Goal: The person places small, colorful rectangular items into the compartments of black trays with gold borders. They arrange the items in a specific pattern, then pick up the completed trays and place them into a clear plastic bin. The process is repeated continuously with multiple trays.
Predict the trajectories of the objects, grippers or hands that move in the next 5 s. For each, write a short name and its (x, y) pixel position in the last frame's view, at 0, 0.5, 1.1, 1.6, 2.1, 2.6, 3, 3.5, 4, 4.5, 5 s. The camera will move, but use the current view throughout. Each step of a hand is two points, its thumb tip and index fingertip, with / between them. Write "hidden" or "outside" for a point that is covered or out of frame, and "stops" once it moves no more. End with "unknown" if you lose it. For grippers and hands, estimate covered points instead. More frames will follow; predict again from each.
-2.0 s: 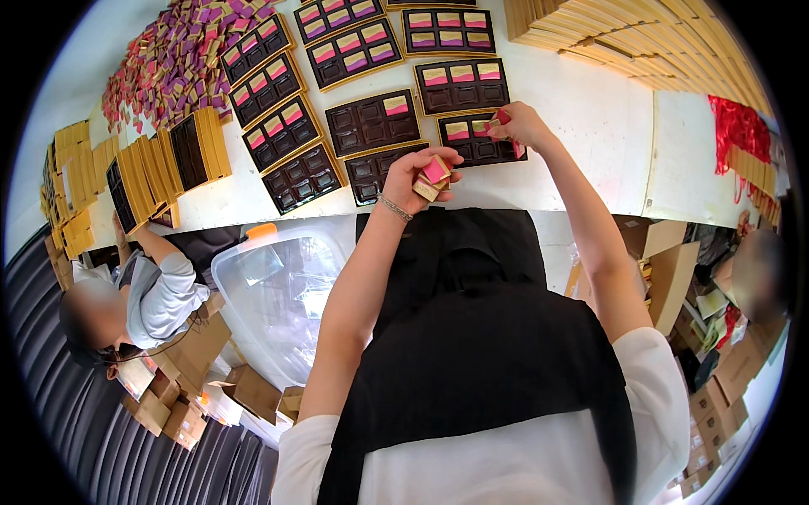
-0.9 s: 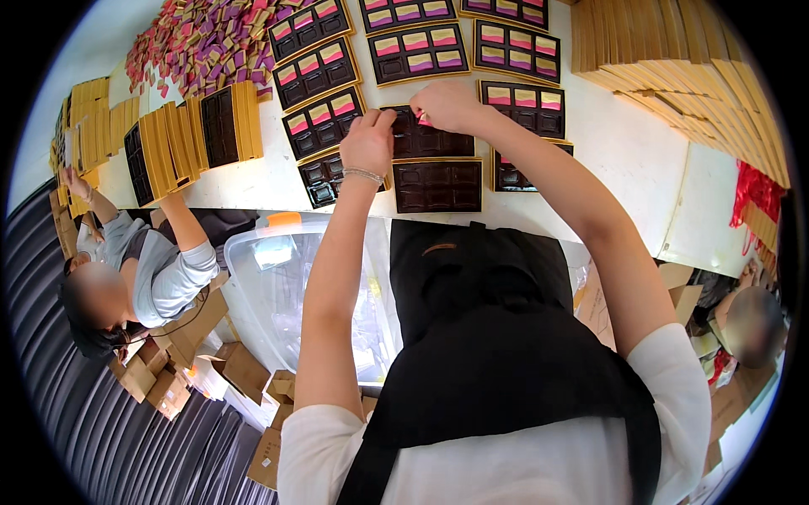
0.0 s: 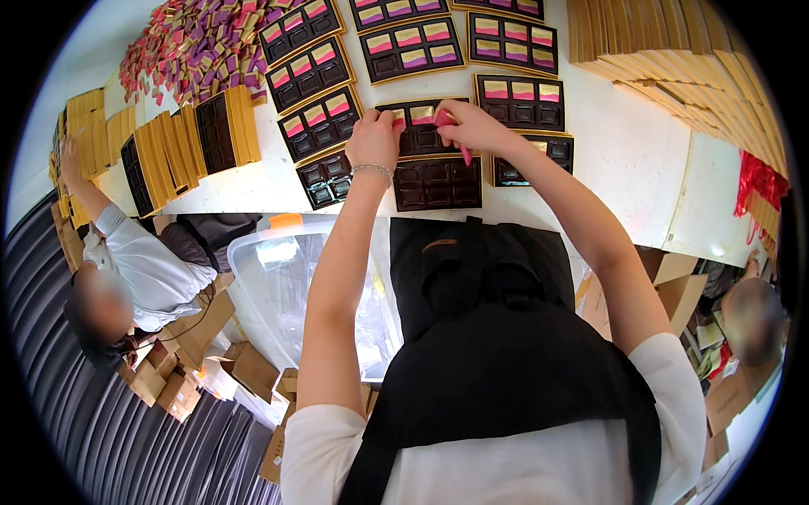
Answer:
bunch of pink and gold packets: (397, 121) hidden hidden hidden hidden (541, 259) (552, 270) (566, 285) (581, 301) (423, 249) (413, 208)
pink and gold packet: (465, 154) (492, 141) hidden hidden hidden (517, 174) (517, 174) (528, 188) (597, 299) (472, 172) (472, 166)
pink and gold packet: (444, 119) (507, 134) (569, 156) (560, 151) stops
left hand: (402, 129)/(391, 121) (404, 119)/(398, 117) (503, 171)/(504, 159) (531, 171)/(542, 149) (511, 172)/(545, 134) (543, 264)/(543, 266) (510, 180)/(500, 170) (527, 192)/(520, 190) (596, 303)/(578, 303) (431, 242)/(441, 216) (422, 204)/(430, 191)
right hand: (442, 132)/(440, 127) (524, 144)/(512, 133) (573, 152)/(570, 143) (575, 154)/(581, 149) (504, 306)/(503, 303) (543, 299)/(538, 294) (543, 292)/(541, 289) (552, 286)/(549, 283) (598, 296)/(603, 285) (486, 174)/(488, 171) (474, 172)/(490, 172)

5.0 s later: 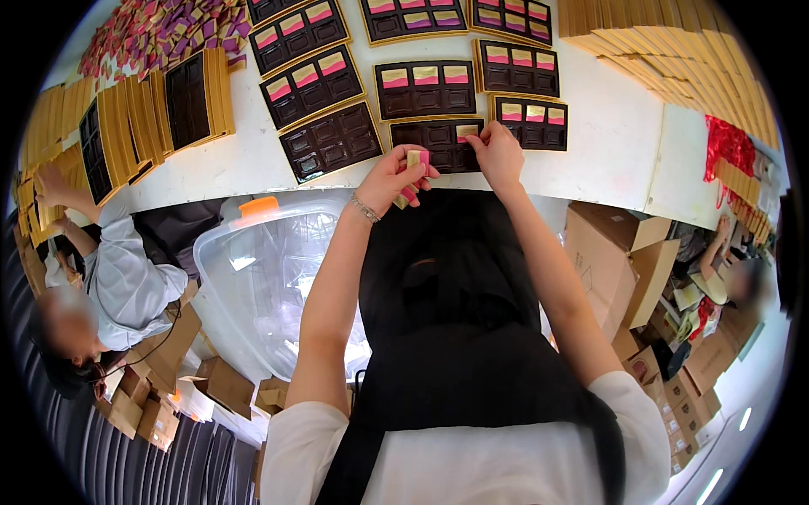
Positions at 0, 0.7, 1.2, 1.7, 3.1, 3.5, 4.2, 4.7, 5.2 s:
bunch of pink and gold packets: (413, 174) (486, 147) (462, 139) hidden (387, 113) (366, 124) (394, 111) (378, 112) hidden
pink and gold packet: hidden hidden hidden hidden hidden hidden hidden (326, 127) (296, 149)
left hand: (425, 168)/(430, 156) (431, 135)/(425, 125) (435, 136)/(429, 125) (406, 149)/(400, 136) (336, 145)/(334, 137) (338, 127)/(341, 117) (381, 151)/(377, 133) (324, 136)/(331, 133) (296, 153)/(294, 158)
right hand: (470, 138)/(486, 138) (492, 139)/(468, 125) (465, 133)/(457, 132) (457, 159)/(432, 134) (381, 114)/(378, 108) (365, 128)/(359, 121) (398, 109)/(383, 95) (380, 105)/(377, 111) (353, 122)/(362, 115)

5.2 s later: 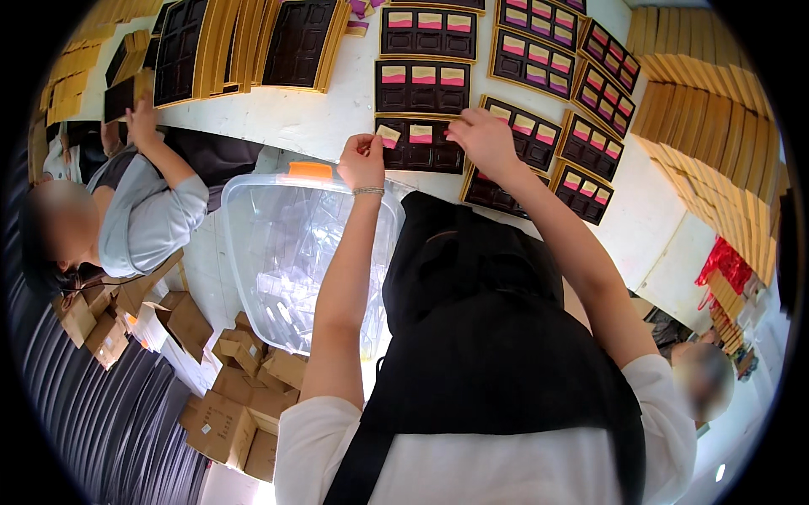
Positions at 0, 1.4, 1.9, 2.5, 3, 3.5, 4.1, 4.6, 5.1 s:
purple and gold packet: hidden hidden hidden hidden (531, 2) outside (456, 2) (461, 0) outside
left hand: (377, 136)/(371, 139) outside/(426, 2) outside outside outside outside (425, 26)/(440, 2) (428, 20)/outside (434, 21)/outside
right hand: (449, 135)/(458, 132) (494, 34)/(497, 23) outside outside (532, 14)/(526, 5) outside (462, 21)/(458, 6) (454, 14)/outside (473, 9)/(469, 3)

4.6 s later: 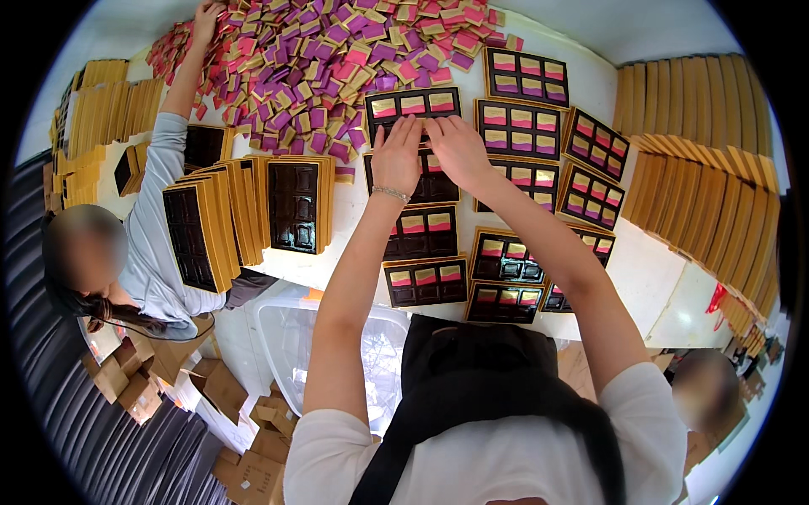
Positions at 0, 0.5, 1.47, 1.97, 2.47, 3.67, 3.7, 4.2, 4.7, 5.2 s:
purple and gold packet: hidden hidden hidden (466, 65) (480, 80) (383, 134) stops
purple and gold packet: hidden hidden hidden hidden hidden (367, 205) (367, 203) (388, 194) (395, 193) (395, 193)
purple and gold packet: hidden hidden hidden hidden hidden (470, 66) (470, 66) (471, 65) (464, 70) (466, 118)
left hand: (411, 152)/(420, 119) (417, 151)/(419, 124) (444, 149)/(418, 112) (449, 153)/(420, 108) (419, 48)/(418, 44) (379, 197)/(367, 193) (381, 197)/(367, 193) (389, 187)/(368, 184) (400, 99)/(394, 93) (432, 73)/(423, 61)
right hand: (435, 142)/(432, 124) (454, 132)/(449, 125) (453, 82)/(452, 72) (471, 66)/(467, 52) (480, 77)/(475, 65) (396, 159)/(391, 131) (396, 161)/(391, 130) (480, 69)/(478, 61) (471, 65)/(470, 59) (470, 115)/(462, 104)

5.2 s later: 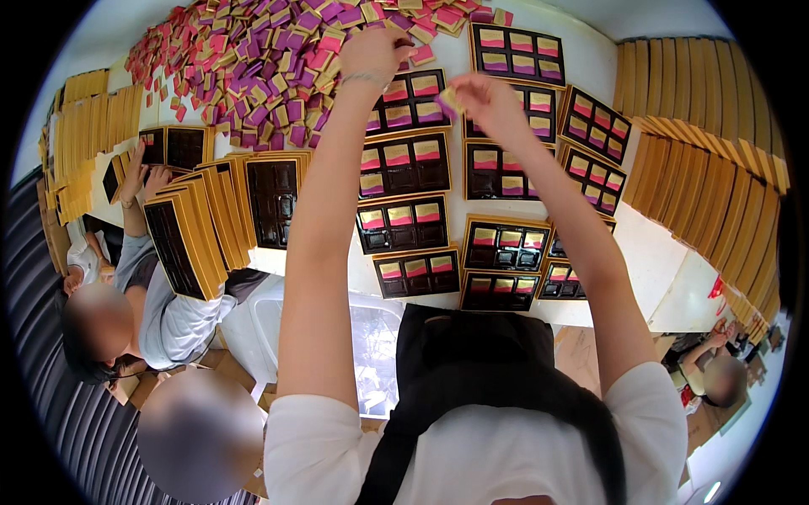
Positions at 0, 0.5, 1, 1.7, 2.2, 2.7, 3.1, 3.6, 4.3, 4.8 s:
purple and gold packet: (451, 100) (428, 174) hidden hidden hidden hidden hidden (443, 179) stops
purple and gold packet: (402, 45) (397, 178) hidden hidden (414, 179) stops
purple and gold packet: (327, 165) (327, 165) (327, 165) (327, 165) (327, 165) (345, 182) hidden hidden hidden (388, 240)
left hand: (413, 53)/(403, 41) (389, 177)/(385, 164) (417, 203)/(402, 171) (398, 211)/(380, 185) (357, 193)/(349, 170) (357, 194)/(349, 182) (356, 180)/(345, 168) (394, 242)/(401, 227) (384, 245)/(362, 221) (336, 130)/(327, 119)
right hand: (456, 97)/(447, 85) (447, 186)/(432, 171) (426, 218)/(425, 178) (408, 219)/(406, 172) (422, 221)/(420, 173) (416, 208)/(422, 156) (419, 188)/(427, 137) (445, 212)/(441, 169) (446, 204)/(442, 162) (343, 123)/(335, 114)

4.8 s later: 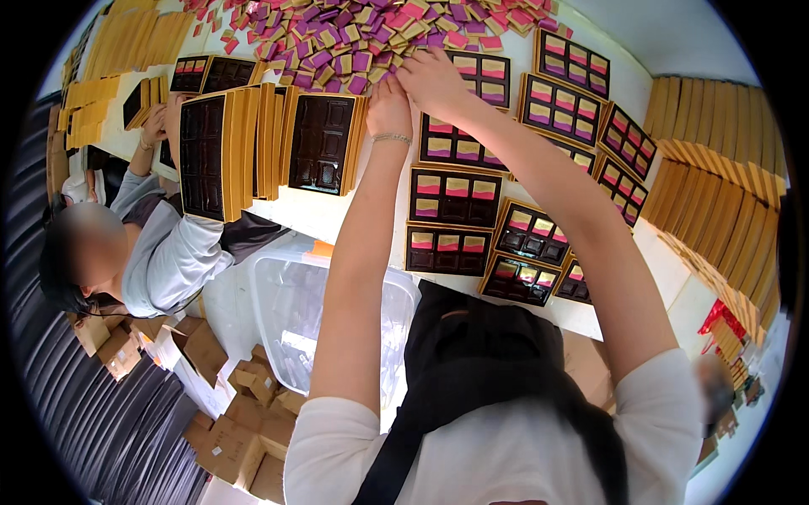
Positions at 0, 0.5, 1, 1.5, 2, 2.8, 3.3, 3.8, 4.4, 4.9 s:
purple and gold packet: hidden hidden (441, 185) (458, 209) stops
purple and gold packet: hidden (404, 84) (490, 188) (480, 209) (482, 210) (484, 212) (484, 212) hidden hidden hidden
purple and gold packet: hidden hidden hidden hidden hidden hidden (394, 150) (524, 159) (538, 171) hidden
left hand: (397, 92)/(389, 80) (402, 138)/(399, 120) (428, 184)/(432, 174) (449, 218)/(446, 194) (463, 240)/(459, 203) (417, 123)/(410, 106) (400, 150)/(374, 124) (529, 166)/(525, 145) (524, 186)/(542, 174) (524, 199)/(536, 170)
right hand: (411, 84)/(404, 73) (417, 89)/(414, 80) (498, 187)/(494, 173) (485, 231)/(481, 205) (469, 247)/(481, 212) (416, 90)/(411, 84) (422, 109)/(413, 104) (568, 177)/(562, 175) (572, 240)/(570, 237) (535, 277)/(554, 249)

